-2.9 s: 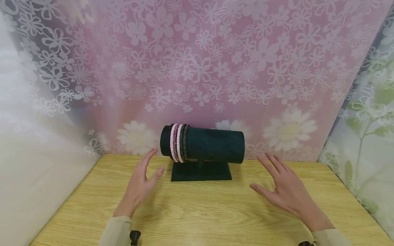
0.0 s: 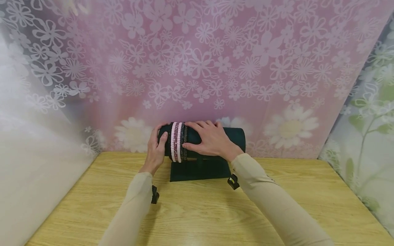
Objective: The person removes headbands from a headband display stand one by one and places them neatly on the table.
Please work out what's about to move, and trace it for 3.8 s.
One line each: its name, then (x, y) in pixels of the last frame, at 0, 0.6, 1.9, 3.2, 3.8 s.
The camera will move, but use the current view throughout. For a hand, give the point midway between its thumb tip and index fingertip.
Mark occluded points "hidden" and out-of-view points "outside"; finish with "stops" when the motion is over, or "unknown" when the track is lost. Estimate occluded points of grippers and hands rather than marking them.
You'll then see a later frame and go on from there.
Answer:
dark brown toothed headband: (185, 141) (187, 141) (195, 142) (207, 143) (212, 143)
right hand: (189, 134) (190, 135) (198, 135) (209, 135) (213, 136)

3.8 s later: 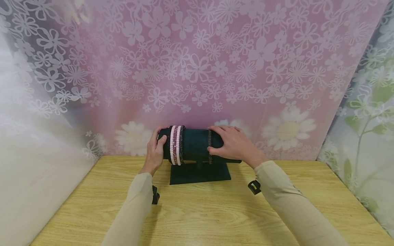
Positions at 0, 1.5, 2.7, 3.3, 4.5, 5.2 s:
dark brown toothed headband: (210, 145) (223, 145) (231, 146) (235, 146) (240, 146) (241, 145)
right hand: (212, 138) (226, 139) (233, 139) (237, 139) (241, 139) (245, 145)

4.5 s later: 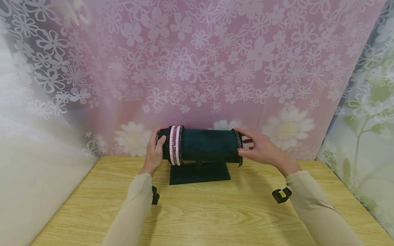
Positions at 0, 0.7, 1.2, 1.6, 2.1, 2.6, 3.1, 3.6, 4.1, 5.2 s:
dark brown toothed headband: (239, 146) (240, 144) (243, 144) (247, 143) (253, 144) (257, 147) (266, 153) (274, 159) (290, 167) (302, 175)
right hand: (240, 139) (244, 145) (247, 146) (252, 147) (259, 150) (265, 156) (273, 162) (281, 169) (298, 179) (309, 186)

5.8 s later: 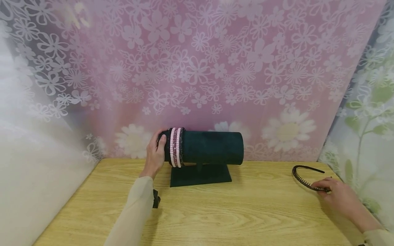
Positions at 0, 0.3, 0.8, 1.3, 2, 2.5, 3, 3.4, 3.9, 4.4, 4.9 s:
right hand: (317, 190) (321, 189) (324, 190) (323, 190) (314, 179) (299, 169) (285, 161) (273, 158) (261, 151) (248, 145) (238, 141)

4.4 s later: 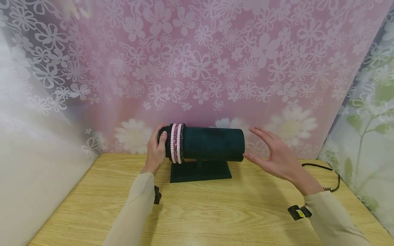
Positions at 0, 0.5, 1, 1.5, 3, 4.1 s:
right hand: (251, 142) (240, 138) (229, 135) (217, 133) (191, 128) (185, 132)

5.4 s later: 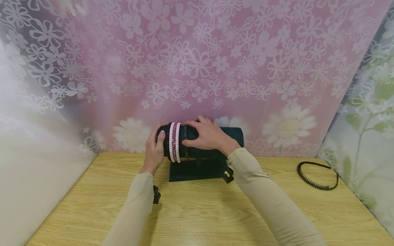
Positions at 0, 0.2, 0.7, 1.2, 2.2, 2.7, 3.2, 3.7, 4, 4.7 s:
black beaded headband: (185, 141) (187, 141) (190, 141) (193, 142) (199, 143) (203, 143) (207, 144) (209, 144) (212, 144) (218, 144)
right hand: (187, 133) (189, 133) (192, 134) (195, 134) (201, 134) (205, 135) (209, 136) (211, 136) (214, 137) (220, 137)

